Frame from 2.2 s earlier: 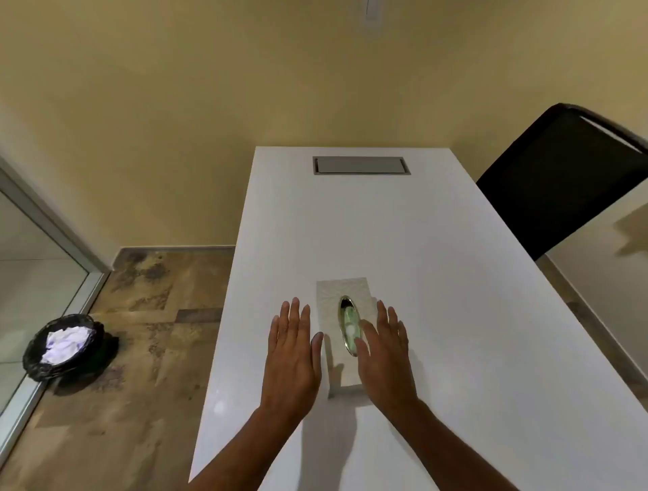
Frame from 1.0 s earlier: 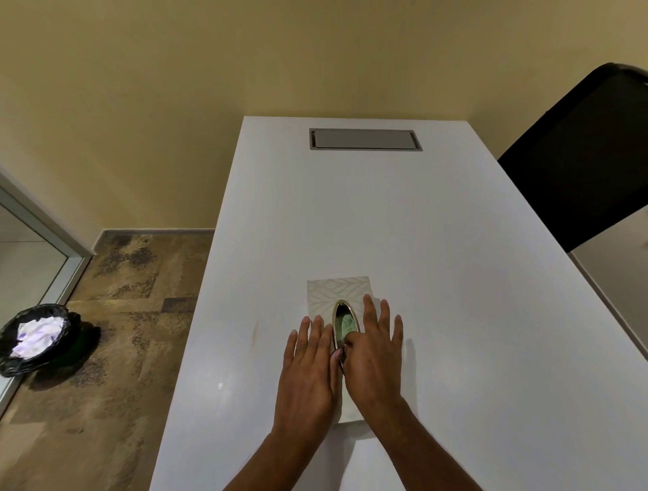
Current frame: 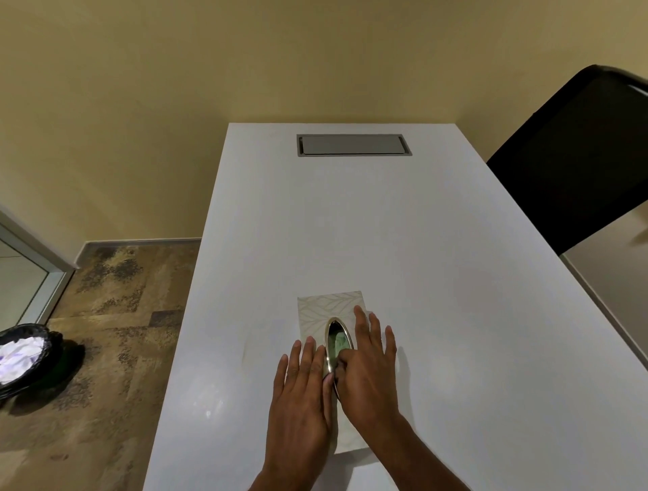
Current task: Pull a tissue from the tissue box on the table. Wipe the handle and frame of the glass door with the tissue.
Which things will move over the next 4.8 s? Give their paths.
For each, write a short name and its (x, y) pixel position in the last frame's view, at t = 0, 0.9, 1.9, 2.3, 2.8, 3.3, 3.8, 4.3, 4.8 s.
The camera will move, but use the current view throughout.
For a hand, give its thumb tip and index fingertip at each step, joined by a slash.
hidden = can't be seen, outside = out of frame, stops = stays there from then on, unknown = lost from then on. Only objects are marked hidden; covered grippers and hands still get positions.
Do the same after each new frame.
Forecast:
white tissue: hidden hidden (342, 373) (345, 360) (349, 345) (353, 341) (172, 449) hidden hidden
left hand: (327, 374)/(321, 345) (327, 378)/(323, 347) (329, 378)/(323, 348) (328, 379)/(323, 350) (329, 377)/(324, 350) (298, 365)/(295, 316) outside/(83, 412) unknown
right hand: (332, 369)/(339, 367) (343, 358)/(345, 360) (341, 375)/(337, 347) (349, 351)/(341, 359) (365, 327)/(358, 327) (375, 309)/(366, 311) (135, 391)/(179, 370) unknown

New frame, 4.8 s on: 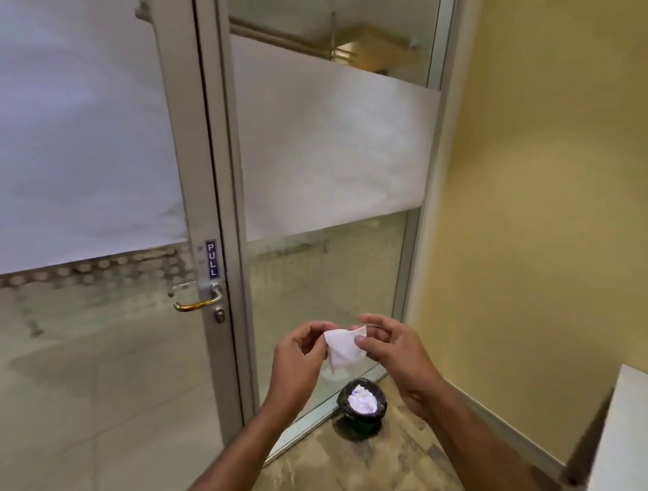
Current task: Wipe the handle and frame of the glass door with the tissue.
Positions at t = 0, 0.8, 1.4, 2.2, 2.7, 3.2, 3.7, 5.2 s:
white tissue: (343, 350) (267, 282) (241, 263) (210, 240) (205, 248) (201, 248) (200, 273) (198, 256)
left hand: (328, 340)/(337, 333) (228, 271)/(220, 250) (167, 243)/(145, 223) (173, 237)/(155, 218) stops
right hand: (357, 341)/(359, 322) (276, 276)/(268, 264) (253, 262)/(247, 252) (205, 263)/(204, 241) (202, 263)/(199, 255) (207, 253)/(200, 245) (213, 287)/(197, 270) (205, 269)/(194, 255)

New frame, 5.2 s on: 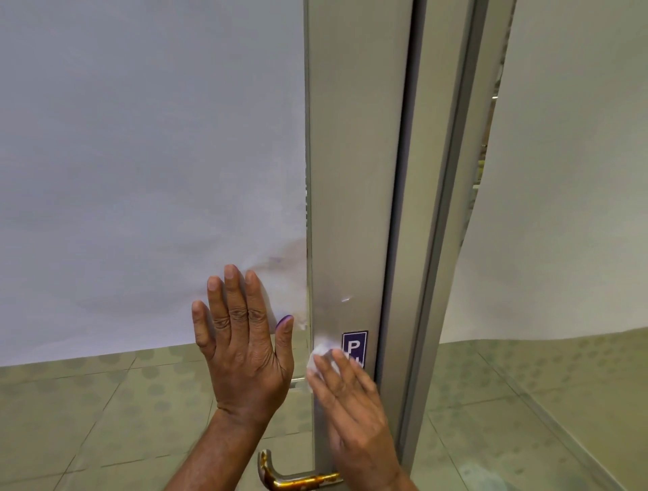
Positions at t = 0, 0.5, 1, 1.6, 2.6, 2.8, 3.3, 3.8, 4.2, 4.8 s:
white tissue: (326, 360) (331, 374) (329, 341) (330, 380) (328, 361) (332, 335) (322, 359) (329, 366) (333, 348) (327, 373)
right hand: (336, 394)/(318, 361) (354, 410)/(331, 362) (349, 370)/(336, 329) (351, 414)/(325, 376) (352, 398)/(321, 356) (352, 383)/(329, 326) (331, 371)/(321, 362) (342, 366)/(337, 353) (322, 379)/(321, 358) (346, 411)/(321, 383)

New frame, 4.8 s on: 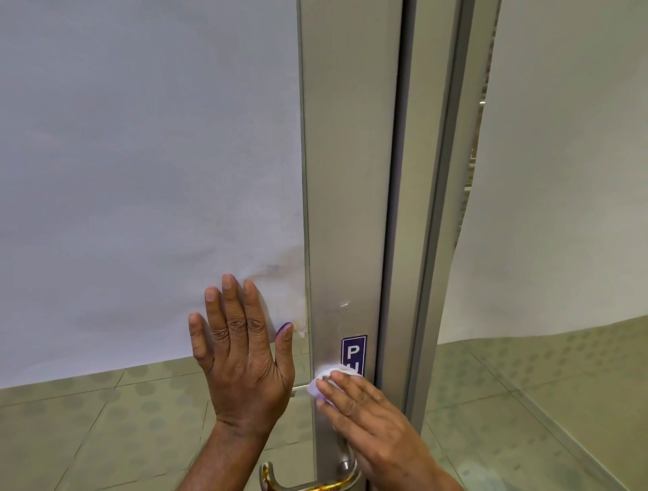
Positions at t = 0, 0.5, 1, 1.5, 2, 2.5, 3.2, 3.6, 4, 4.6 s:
white tissue: (327, 380) (328, 377) (333, 351) (317, 376) (321, 375) (323, 370) (325, 349) (329, 359) (327, 374) (327, 363)
right hand: (348, 418)/(321, 390) (346, 419)/(321, 388) (304, 391)/(333, 335) (283, 420)/(312, 356) (310, 398)/(324, 354) (302, 407)/(316, 352) (284, 418)/(317, 336) (280, 430)/(320, 348) (277, 444)/(315, 357) (279, 427)/(321, 346)

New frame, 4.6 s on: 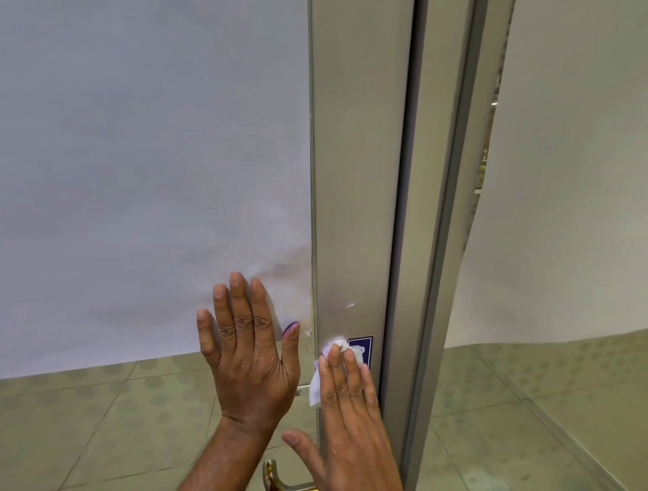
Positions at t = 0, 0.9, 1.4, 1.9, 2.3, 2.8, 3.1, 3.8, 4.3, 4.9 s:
white tissue: (332, 363) (339, 363) (348, 430) (350, 466) (343, 457) (336, 469) (311, 476) (283, 487) outside (365, 473)
right hand: (283, 425)/(326, 346) (312, 411)/(328, 347) (348, 454)/(327, 432) outside/(326, 485) outside/(332, 456) outside/(331, 460) outside/(304, 475) outside outside outside/(353, 489)

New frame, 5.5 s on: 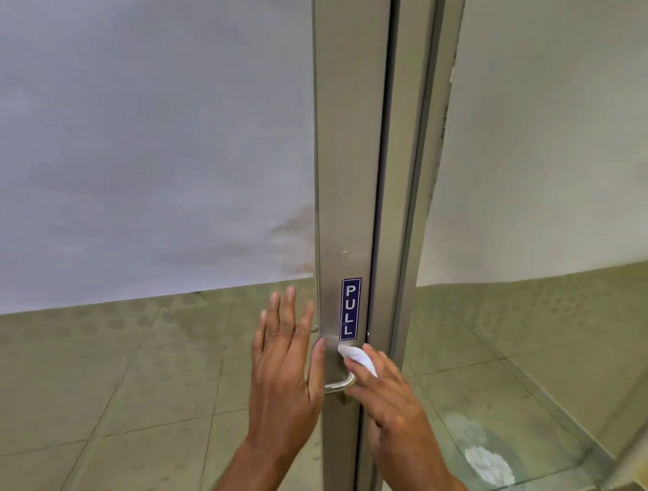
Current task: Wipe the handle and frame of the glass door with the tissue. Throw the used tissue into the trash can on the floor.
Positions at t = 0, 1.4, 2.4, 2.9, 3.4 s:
white tissue: (358, 359) outside outside outside outside
left hand: (320, 340)/(309, 301) outside outside outside outside
right hand: (374, 385)/(345, 386) outside outside outside outside

